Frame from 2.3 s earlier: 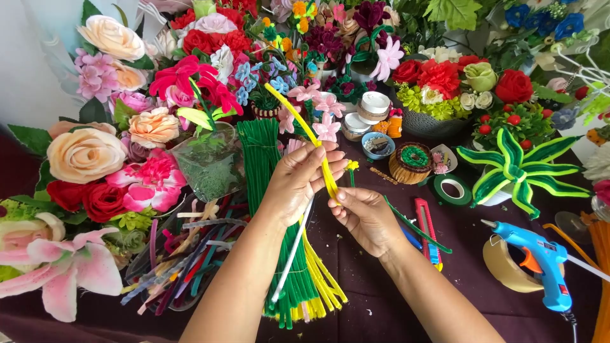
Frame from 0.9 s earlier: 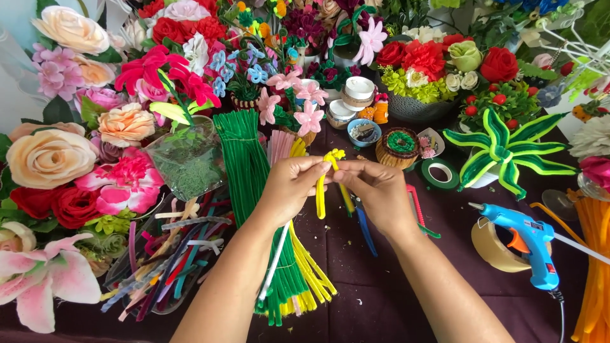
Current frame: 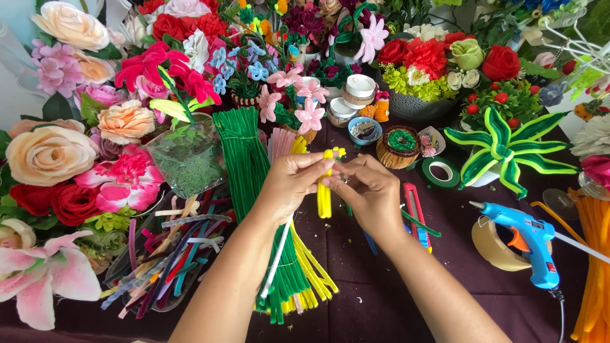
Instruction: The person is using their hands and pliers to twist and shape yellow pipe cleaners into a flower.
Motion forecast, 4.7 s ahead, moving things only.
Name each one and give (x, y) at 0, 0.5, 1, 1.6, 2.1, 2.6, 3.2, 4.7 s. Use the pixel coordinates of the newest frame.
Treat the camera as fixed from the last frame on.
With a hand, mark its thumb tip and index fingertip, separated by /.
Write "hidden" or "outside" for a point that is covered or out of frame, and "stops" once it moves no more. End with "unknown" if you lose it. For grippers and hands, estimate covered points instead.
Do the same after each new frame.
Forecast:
yellow pipe cleaner: (325, 185) (323, 208) (311, 170) (306, 158) (303, 157) (304, 155) (312, 154) (332, 181)
blue-handled pliers: (371, 242) (371, 242) (371, 242) (371, 242) (371, 242) (371, 242) (371, 242) (359, 212)
left hand: (332, 163)/(336, 152) (340, 189)/(343, 153) (311, 145)/(317, 135) (299, 138)/(304, 130) (292, 133)/(297, 130) (290, 133)/(293, 134) (310, 142)/(312, 134) (336, 172)/(347, 170)
right hand: (323, 177)/(334, 166) (345, 178)/(336, 172) (324, 173)/(322, 159) (323, 181)/(313, 177) (319, 179)/(307, 182) (319, 180)/(308, 184) (333, 172)/(323, 189) (352, 199)/(333, 205)

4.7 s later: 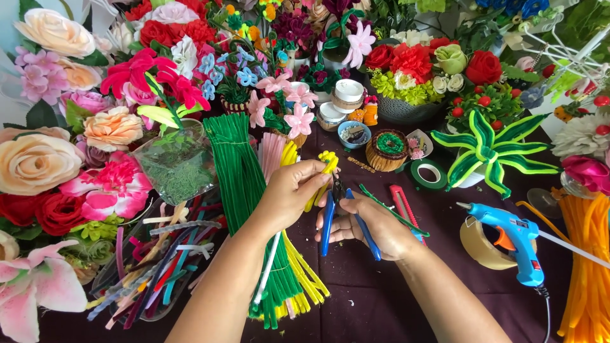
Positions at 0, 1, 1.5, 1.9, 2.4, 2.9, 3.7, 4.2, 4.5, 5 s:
yellow pipe cleaner: (321, 185) (328, 179) (327, 177) (308, 160) (295, 153) (303, 161) (307, 168) (308, 171) (305, 168) (290, 150)
blue-handled pliers: (343, 215) (344, 213) (340, 213) (344, 201) (341, 202) (339, 205) (336, 211) (337, 214) (335, 215) (332, 235)
left hand: (325, 176)/(336, 173) (323, 181)/(336, 176) (326, 178)/(333, 175) (314, 159)/(322, 158) (290, 141)/(297, 130) (299, 149)/(304, 138) (304, 155)/(310, 146) (308, 157)/(315, 148) (304, 154)/(308, 145) (283, 140)/(286, 127)
right hand: (341, 203)/(323, 209) (341, 202)/(324, 207) (336, 199)/(316, 212) (337, 201)/(325, 197) (330, 207)/(332, 186) (328, 210)/(331, 189) (324, 214)/(327, 189) (325, 216)/(330, 196) (324, 217)/(326, 199) (325, 249)/(337, 218)

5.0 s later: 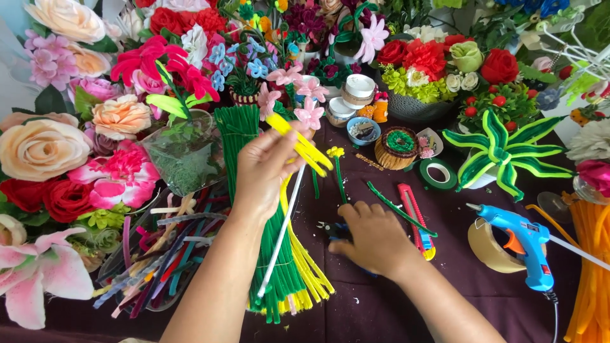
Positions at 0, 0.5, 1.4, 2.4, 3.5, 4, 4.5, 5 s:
yellow pipe cleaner: (300, 145) (326, 169) (349, 154) (324, 161) (337, 186) (335, 162) (326, 159) (329, 163)
blue-handled pliers: (337, 232) (347, 240) stops
left hand: (293, 134)/(297, 122) (328, 160)/(334, 151) (336, 174)/(327, 162) (318, 149)/(322, 146) (342, 171)/(342, 165) (334, 164)/(337, 156) (330, 156)/(331, 149) (331, 158)/(332, 151)
right hand: (331, 246)/(343, 215) (338, 192)/(332, 205) (359, 184)/(354, 188) (342, 187)/(341, 186) (339, 196)/(334, 192) (335, 177)/(336, 178) (328, 174)/(329, 173) (331, 175)/(326, 182)

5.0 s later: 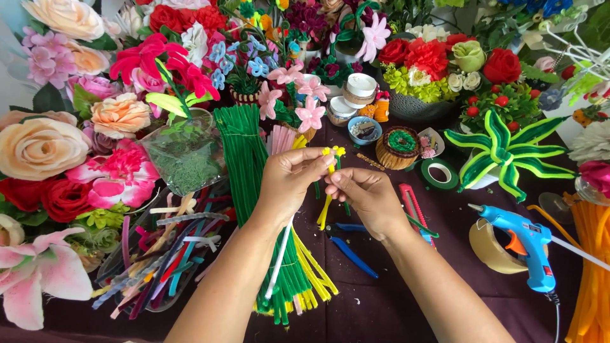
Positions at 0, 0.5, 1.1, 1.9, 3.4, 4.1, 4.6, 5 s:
yellow pipe cleaner: (330, 163) (323, 164) (329, 188) hidden (326, 183) (320, 181) (320, 181) (309, 174)
short yellow pipe cleaner piece: (325, 212) (324, 222) (336, 183) (339, 198) (341, 164) (332, 169) (333, 168) (322, 167)
left hand: (332, 158)/(333, 151) (323, 152)/(327, 147) (336, 171)/(339, 163) (346, 189)/(350, 184) (335, 165)/(339, 155) (331, 159)/(331, 149) (330, 160)/(331, 150) (318, 150)/(320, 138)
right hand: (332, 175)/(327, 182) (320, 208)/(331, 202) (329, 188)/(339, 176) (354, 168)/(344, 174) (337, 182)/(341, 180) (336, 176)/(329, 180) (335, 177)/(331, 184) (331, 204)/(332, 201)

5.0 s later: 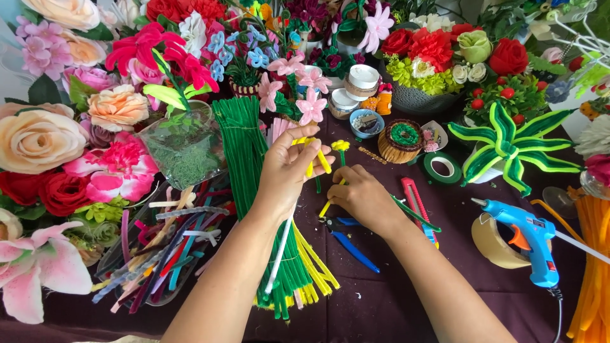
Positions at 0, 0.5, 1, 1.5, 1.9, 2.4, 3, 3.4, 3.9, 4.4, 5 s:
yellow pipe cleaner: (310, 169) hidden hidden hidden hidden hidden hidden (319, 168) (328, 258) stops
short yellow pipe cleaner piece: (323, 161) hidden hidden hidden hidden hidden hidden hidden hidden (316, 183) (314, 169)
short yellow pipe cleaner piece: (329, 203) (328, 181) (337, 171) (334, 165) (339, 157) (334, 161) (336, 159) (352, 151) (337, 175) (344, 186) (343, 163)
green pipe cleaner: (414, 213) (414, 213) (414, 213) (414, 213) (414, 213) (414, 213) (414, 213) (395, 198) (384, 189) (377, 184) (381, 162)
left hand: (319, 144)/(321, 131) (310, 149)/(324, 146) (337, 152)/(338, 152) (339, 160)/(339, 151) (336, 145)/(347, 151) (339, 157)/(341, 159) (337, 155)/(342, 154) (327, 155)/(335, 133) (350, 185)/(352, 169) (344, 186)/(346, 179) (342, 167)/(343, 160)
right hand: (332, 199)/(332, 195) (336, 180)/(337, 182) (341, 169)/(342, 157) (336, 180)/(334, 178) (340, 171)/(339, 176) (332, 174)/(328, 183) (335, 175)/(333, 175) (350, 166)/(352, 157) (349, 176)/(348, 168) (381, 194)/(385, 192) (353, 166)/(353, 166)

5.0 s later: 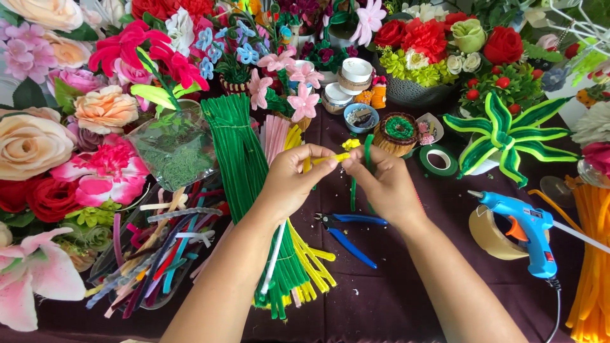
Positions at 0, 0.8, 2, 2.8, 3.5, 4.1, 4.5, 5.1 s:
yellow pipe cleaner: (323, 255) (323, 255) (323, 255) (323, 255) (323, 255) (323, 255) (328, 257) (337, 161)
short yellow pipe cleaner piece: (335, 158) (335, 163) (337, 159) (326, 164) (327, 173) (354, 155) (354, 155) (340, 184)
green pipe cleaner: (369, 157) (363, 154) (366, 202) (334, 165) (329, 166) (395, 199) (401, 207) (394, 223)
left hand: (335, 162)/(336, 155) (335, 166)/(331, 157) (331, 164)/(331, 167) (315, 145)/(321, 121) (326, 156)/(329, 133) (343, 217)/(341, 212) (324, 266)/(322, 253) (337, 170)/(332, 163)
right hand: (346, 161)/(346, 161) (356, 154)/(343, 159) (346, 163)/(340, 166) (335, 166)/(333, 163) (328, 174)/(328, 149) (369, 149)/(368, 146) (366, 149)/(367, 146) (349, 169)/(344, 165)

